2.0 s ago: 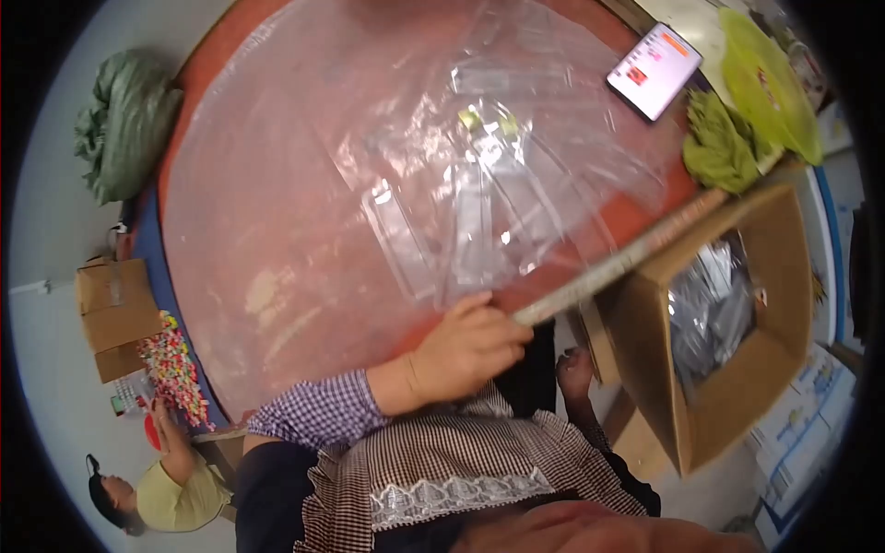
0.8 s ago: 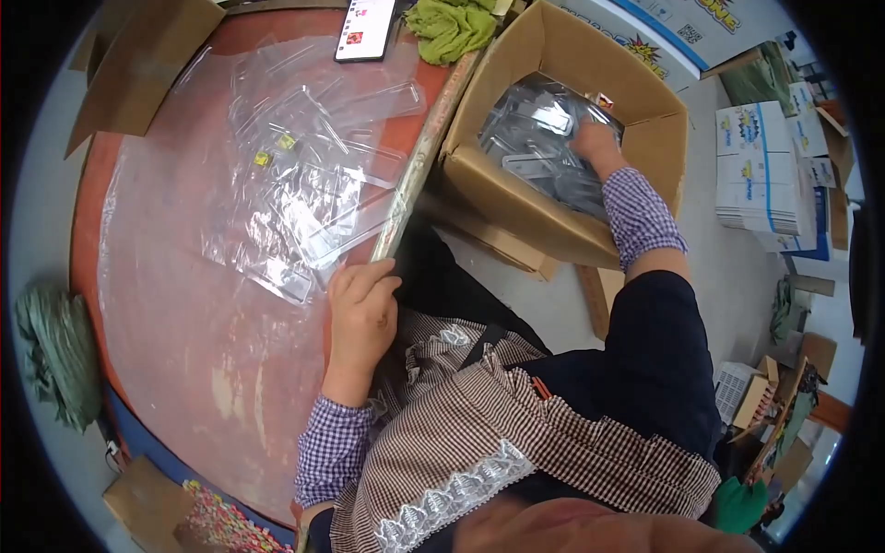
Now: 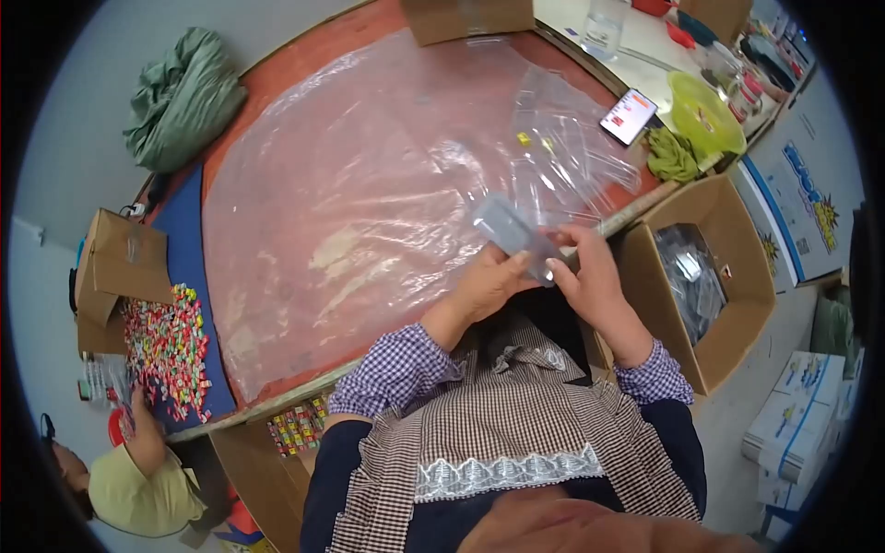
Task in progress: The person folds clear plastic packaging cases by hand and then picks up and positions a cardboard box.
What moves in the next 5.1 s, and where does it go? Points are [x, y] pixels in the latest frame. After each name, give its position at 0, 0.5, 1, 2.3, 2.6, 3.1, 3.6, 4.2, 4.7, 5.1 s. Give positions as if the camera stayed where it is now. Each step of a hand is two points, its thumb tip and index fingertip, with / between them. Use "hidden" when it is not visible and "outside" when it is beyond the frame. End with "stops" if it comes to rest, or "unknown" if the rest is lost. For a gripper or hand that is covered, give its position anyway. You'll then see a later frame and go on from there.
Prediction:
stack of clear plastic cases: [517, 238] [475, 236] [470, 232] [464, 231] [466, 231] [472, 233] [473, 236] [472, 235] [468, 231] [465, 230]
left hand: [535, 257]/[544, 231] [494, 267]/[497, 244] [482, 249]/[485, 233] [481, 251]/[476, 232] [480, 246]/[474, 231] [487, 255]/[479, 233] [487, 250]/[481, 232] [488, 253]/[482, 233] [481, 243]/[473, 229] [487, 251]/[479, 232]
right hand: [559, 253]/[564, 231] [500, 273]/[500, 268] [494, 254]/[493, 260] [495, 257]/[494, 256] [609, 176]/[611, 165] [496, 267]/[497, 264] [614, 172]/[621, 172] [499, 263]/[496, 262] [597, 144]/[599, 138] [489, 268]/[489, 260]

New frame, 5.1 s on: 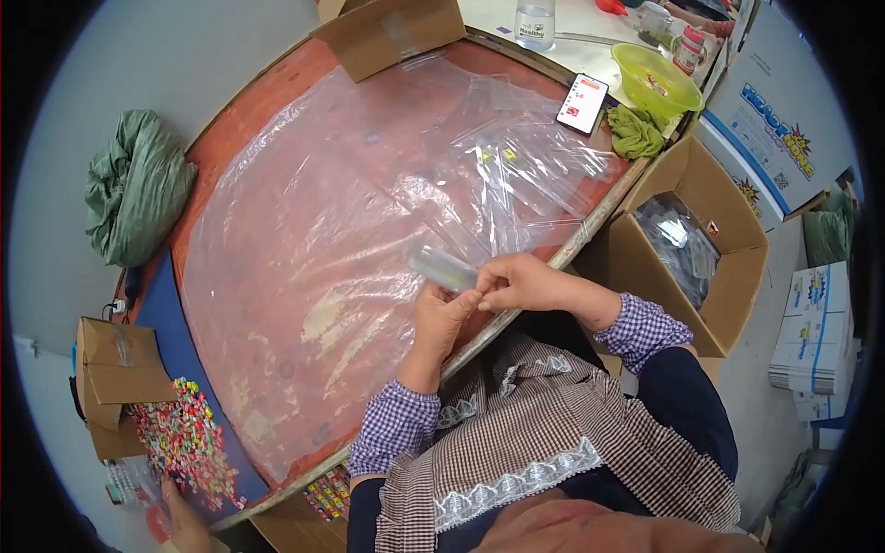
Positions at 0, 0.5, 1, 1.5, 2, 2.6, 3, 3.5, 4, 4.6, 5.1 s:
right hand: [485, 305]/[483, 296] [496, 253]/[498, 251] [484, 263]/[479, 252] [515, 185]/[516, 186] [482, 298]/[479, 291] [523, 145]/[521, 130] [489, 299]/[488, 296] [533, 142]/[529, 129] [484, 301]/[479, 293] [498, 263]/[496, 252] [506, 218]/[505, 208]

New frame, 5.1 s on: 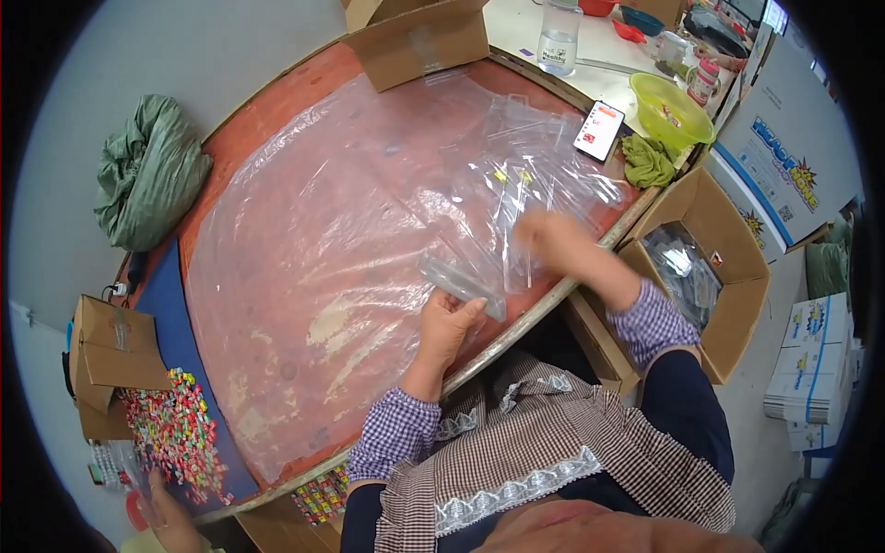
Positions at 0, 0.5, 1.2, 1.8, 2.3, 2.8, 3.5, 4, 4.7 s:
right hand: [521, 239]/[521, 229] [494, 318]/[494, 313] [548, 159]/[546, 144] [505, 280]/[501, 273] [498, 321]/[493, 311] [538, 168]/[540, 159] [493, 307]/[491, 309] [535, 126]/[536, 119] [520, 136]/[515, 122]

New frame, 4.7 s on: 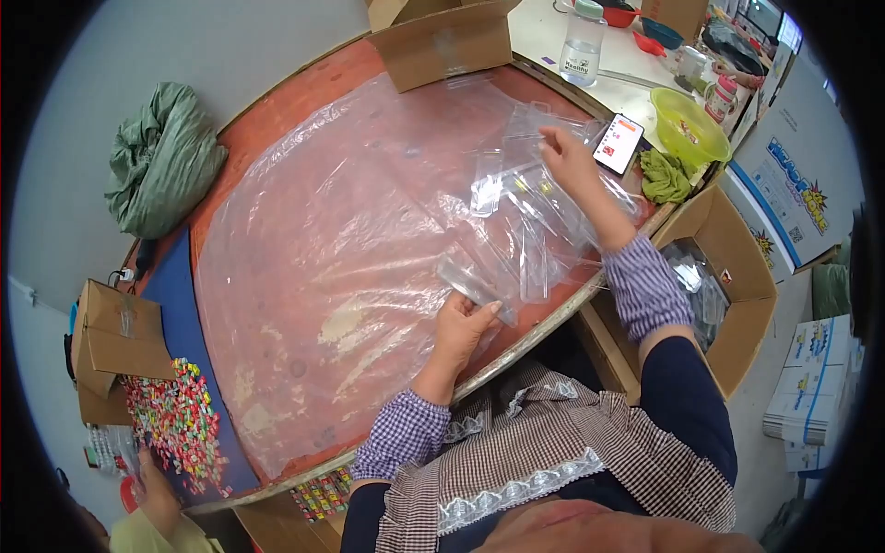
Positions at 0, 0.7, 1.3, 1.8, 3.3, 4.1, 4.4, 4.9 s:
right hand: [544, 146]/[540, 132] [515, 308]/[518, 302] [555, 200]/[555, 191] [499, 321]/[495, 308] [512, 316]/[509, 316] [509, 323]/[505, 319] [557, 243]/[556, 234] [649, 140]/[647, 144]

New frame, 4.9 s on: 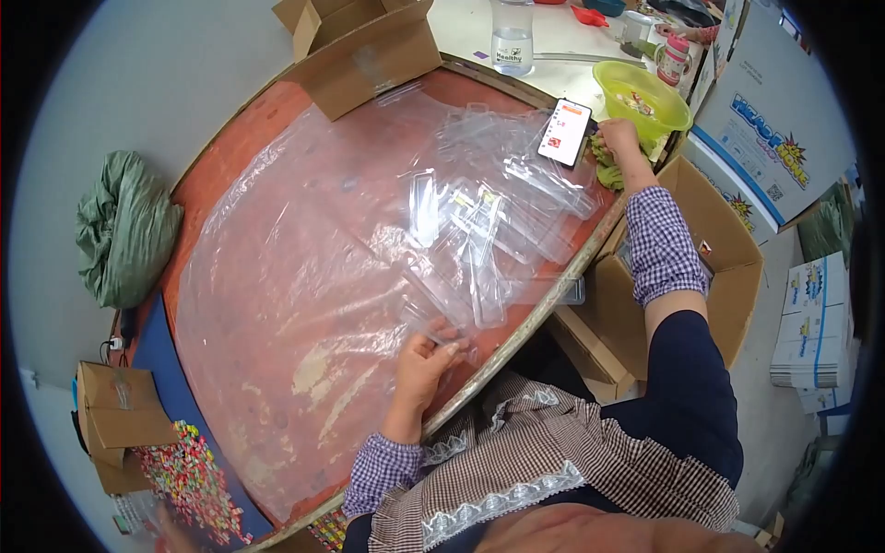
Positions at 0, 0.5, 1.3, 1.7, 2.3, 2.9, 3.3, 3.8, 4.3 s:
smartphone: [564, 133] [564, 132] [575, 118] stops
stack of clear plastic cases: [437, 330] [445, 330] [444, 330] [437, 331] [432, 328] [433, 334] [440, 335] [449, 345] hidden
left hand: [453, 347]/[448, 328] [457, 346]/[449, 322] [455, 344]/[449, 322] [455, 349]/[447, 323] [450, 345]/[440, 321] [456, 349]/[443, 320] [459, 352]/[452, 326] [456, 343]/[454, 325] [467, 237]/[473, 256]
right hand: [598, 122]/[596, 127] [584, 126]/[587, 135] [600, 111]/[597, 115] [583, 176]/[579, 169] [597, 167]/[598, 160] [471, 375]/[472, 359] [473, 361]/[473, 358] [480, 363]/[479, 358] [670, 256]/[669, 258]

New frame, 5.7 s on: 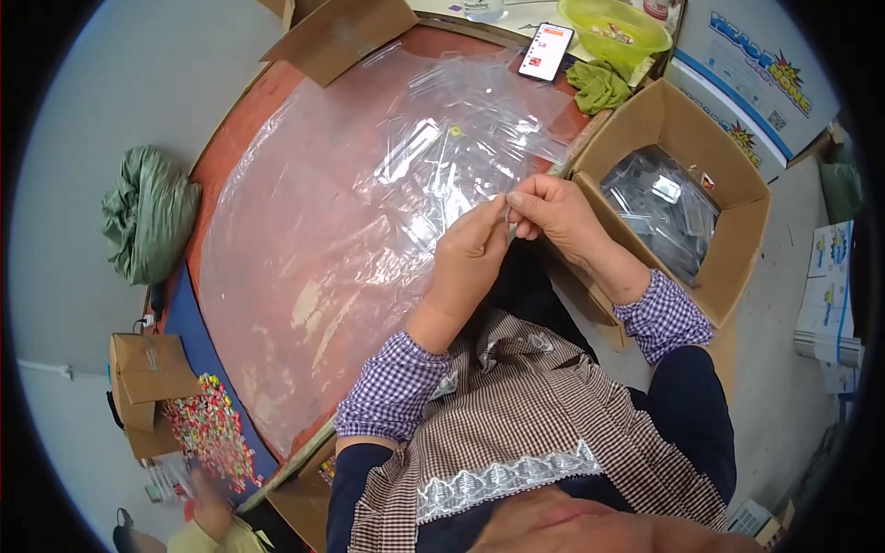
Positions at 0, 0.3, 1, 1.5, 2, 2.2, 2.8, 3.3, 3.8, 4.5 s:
stack of clear plastic cases: hidden hidden hidden hidden [686, 195] [550, 216] [444, 268] [389, 227] stops
left hand: [500, 224]/[501, 198] [500, 231]/[494, 202] [434, 127]/[426, 124] [441, 218]/[435, 198] [470, 256]/[471, 235] [555, 258]/[521, 194] [448, 280]/[467, 249] [390, 251]/[417, 232] [416, 270]/[424, 233] [426, 251]/[420, 234]
right hand: [513, 193]/[511, 205] [506, 201]/[505, 215] [582, 96]/[587, 94] [673, 254]/[658, 230] [685, 173]/[680, 150] [553, 177]/[540, 158] [431, 211]/[429, 199] [409, 316]/[388, 262] [425, 287]/[429, 277] [433, 251]/[439, 254]

